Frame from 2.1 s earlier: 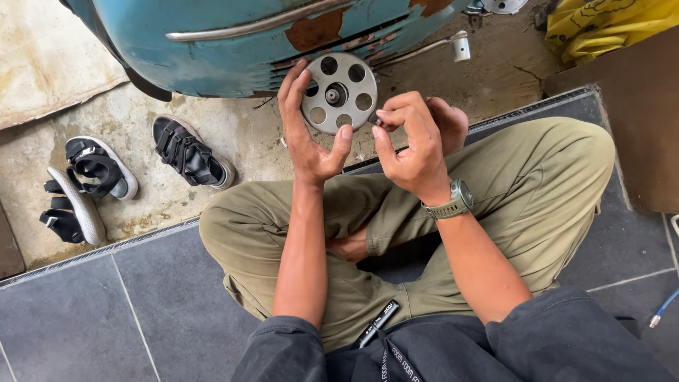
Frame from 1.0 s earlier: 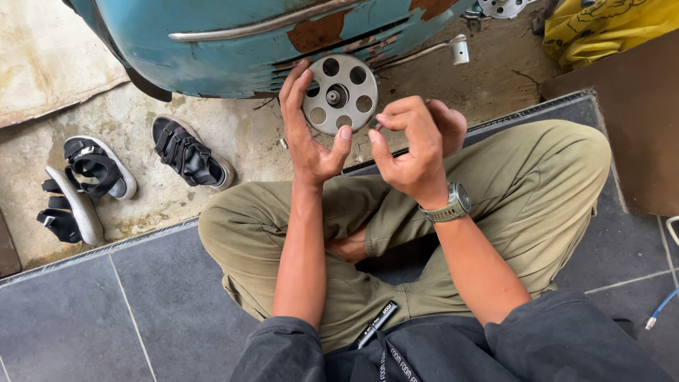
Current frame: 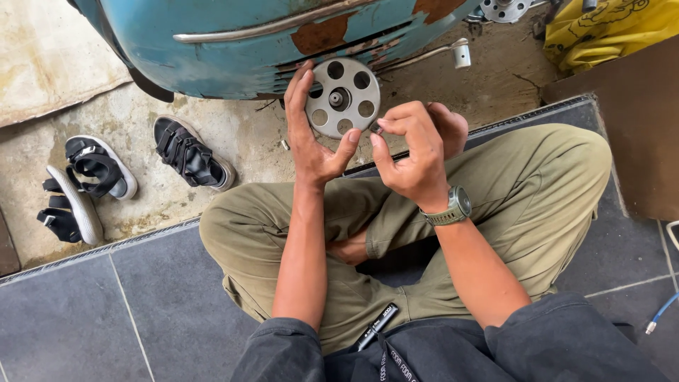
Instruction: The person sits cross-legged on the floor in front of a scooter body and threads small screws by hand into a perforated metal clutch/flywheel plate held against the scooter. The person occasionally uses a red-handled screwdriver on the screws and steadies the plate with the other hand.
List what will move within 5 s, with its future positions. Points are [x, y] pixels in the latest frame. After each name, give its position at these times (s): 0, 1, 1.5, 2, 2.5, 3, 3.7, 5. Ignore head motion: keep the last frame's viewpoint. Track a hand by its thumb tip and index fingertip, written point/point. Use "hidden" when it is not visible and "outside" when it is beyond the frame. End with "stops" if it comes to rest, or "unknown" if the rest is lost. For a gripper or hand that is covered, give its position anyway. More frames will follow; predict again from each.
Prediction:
round perforated metal clutch plate: [342, 98] [338, 94] [330, 97] [330, 97] [330, 97] [343, 98] [350, 57] [370, 52]
red-handled screwdriver: [378, 128] [382, 117] [394, 135] [394, 166] [349, 188] [384, 166] [384, 116] [368, 106]
left hand: [359, 131]/[311, 75] [345, 122]/[300, 70] [315, 101]/[274, 67] [281, 144]/[272, 118] [320, 167]/[304, 136] [364, 115]/[327, 74] [348, 78]/[342, 28] [358, 63]/[364, 47]
right hand: [375, 138]/[383, 127] [379, 125]/[385, 115] [409, 126]/[416, 115] [425, 149]/[438, 129] [348, 163]/[331, 141] [389, 145]/[380, 123] [392, 127]/[385, 101] [374, 116]/[368, 90]

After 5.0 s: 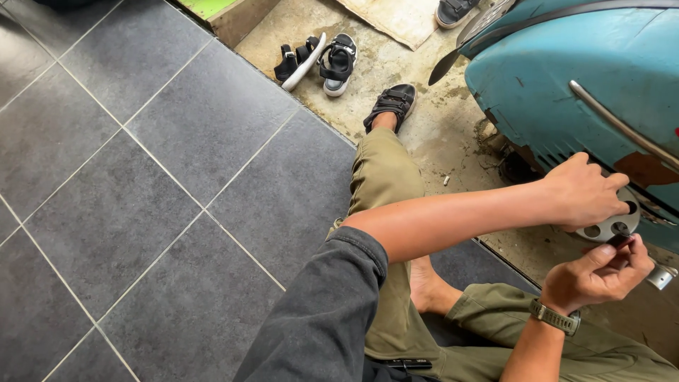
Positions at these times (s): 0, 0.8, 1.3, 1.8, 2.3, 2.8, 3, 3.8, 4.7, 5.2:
round perforated metal clutch plate: [609, 214] [588, 218] [595, 219] [588, 218] [579, 210] [572, 209] [571, 209] [567, 211] [566, 210] [561, 207]
red-handled screwdriver: [619, 242] [651, 248] [630, 227] [632, 228] [603, 242] [602, 260] [608, 262] [588, 242] [586, 240] [578, 242]
left hand: [589, 210]/[605, 207] [570, 211]/[589, 209] [595, 214]/[592, 211] [544, 226]/[621, 204] [526, 228]/[602, 191] [526, 227]/[599, 182] [526, 222]/[598, 184] [516, 219]/[591, 192] [521, 223]/[589, 190] [544, 209]/[594, 200]
right hand: [614, 251]/[634, 235] [642, 254]/[673, 238] [625, 233]/[647, 218] [624, 238]/[644, 221] [604, 242]/[615, 232] [591, 244]/[608, 234] [583, 245]/[598, 233] [585, 241]/[596, 235] [587, 238]/[598, 232] [582, 241]/[593, 235]

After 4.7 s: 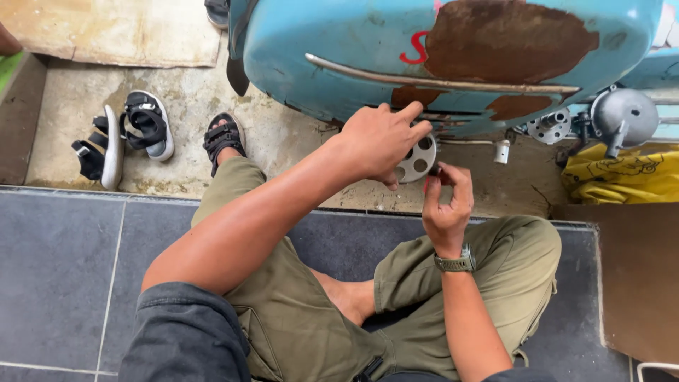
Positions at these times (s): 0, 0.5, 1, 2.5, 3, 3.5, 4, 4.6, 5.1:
left hand: [387, 184]/[416, 124] [398, 158]/[427, 126] [402, 164]/[424, 131] [400, 164]/[430, 118] [400, 164]/[418, 122] [403, 167]/[417, 123] [395, 167]/[409, 113] [390, 167]/[413, 115] [380, 160]/[417, 114]
right hand: [433, 173]/[438, 162] [431, 178]/[437, 166] [437, 174]/[442, 161] [434, 174]/[442, 164] [433, 174]/[440, 164] [430, 179]/[439, 168] [432, 179]/[439, 166] [429, 181]/[437, 169] [439, 179]/[451, 169]

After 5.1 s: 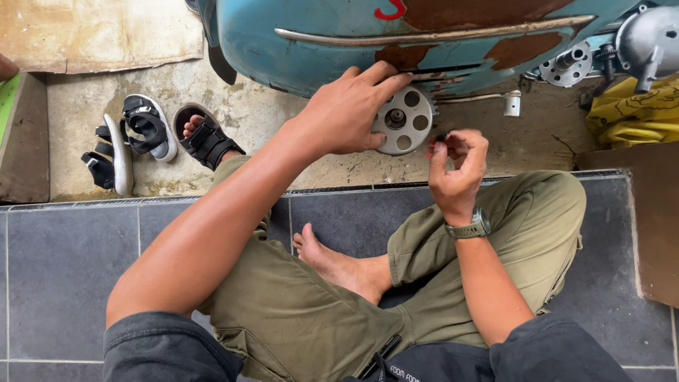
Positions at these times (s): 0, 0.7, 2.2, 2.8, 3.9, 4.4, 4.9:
left hand: [372, 135]/[406, 76] [365, 120]/[411, 83] [389, 142]/[407, 92] [393, 143]/[407, 89] [379, 143]/[401, 85] [377, 140]/[411, 84] [372, 139]/[409, 87]
right hand: [441, 146]/[453, 134] [425, 153]/[435, 142] [430, 149]/[436, 141] [430, 151]/[437, 144] [431, 151]/[438, 143] [425, 155]/[433, 142] [431, 155]/[439, 141]

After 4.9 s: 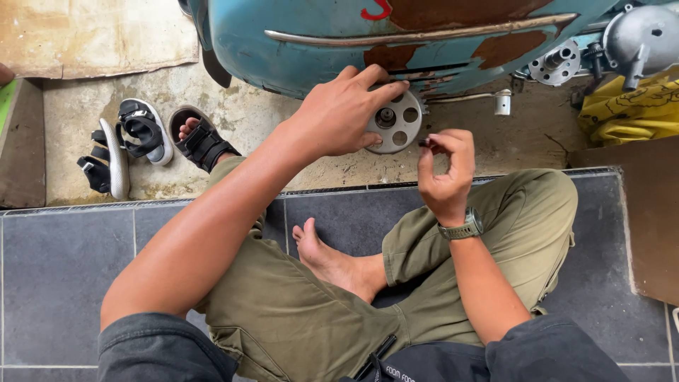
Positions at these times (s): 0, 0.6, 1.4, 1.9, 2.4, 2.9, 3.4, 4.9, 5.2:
left hand: [367, 136]/[402, 84] [366, 134]/[404, 89] [386, 146]/[404, 82] [381, 149]/[403, 82] stops

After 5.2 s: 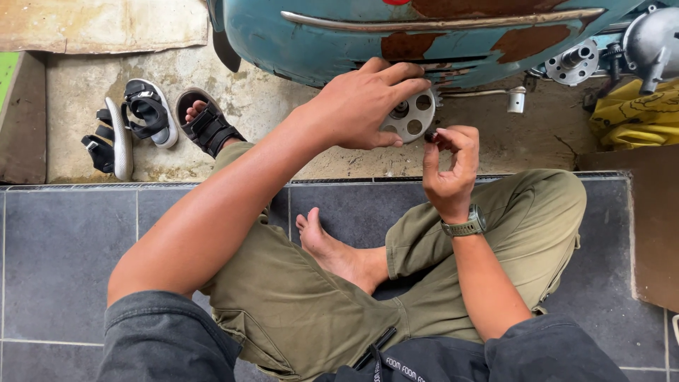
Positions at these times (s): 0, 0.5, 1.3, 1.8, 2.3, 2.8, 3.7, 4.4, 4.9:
red-handled screwdriver: [432, 136] [429, 140] [432, 135] [423, 146] [431, 138] [436, 139] [425, 155] [432, 149] [430, 142]
right hand: [428, 144]/[438, 129] [426, 147]/[435, 133] [430, 145]/[438, 129] [418, 154]/[427, 140] [427, 145]/[434, 131] [433, 148]/[449, 134] [419, 154]/[426, 142] [436, 144]/[445, 130] [429, 147]/[437, 132]

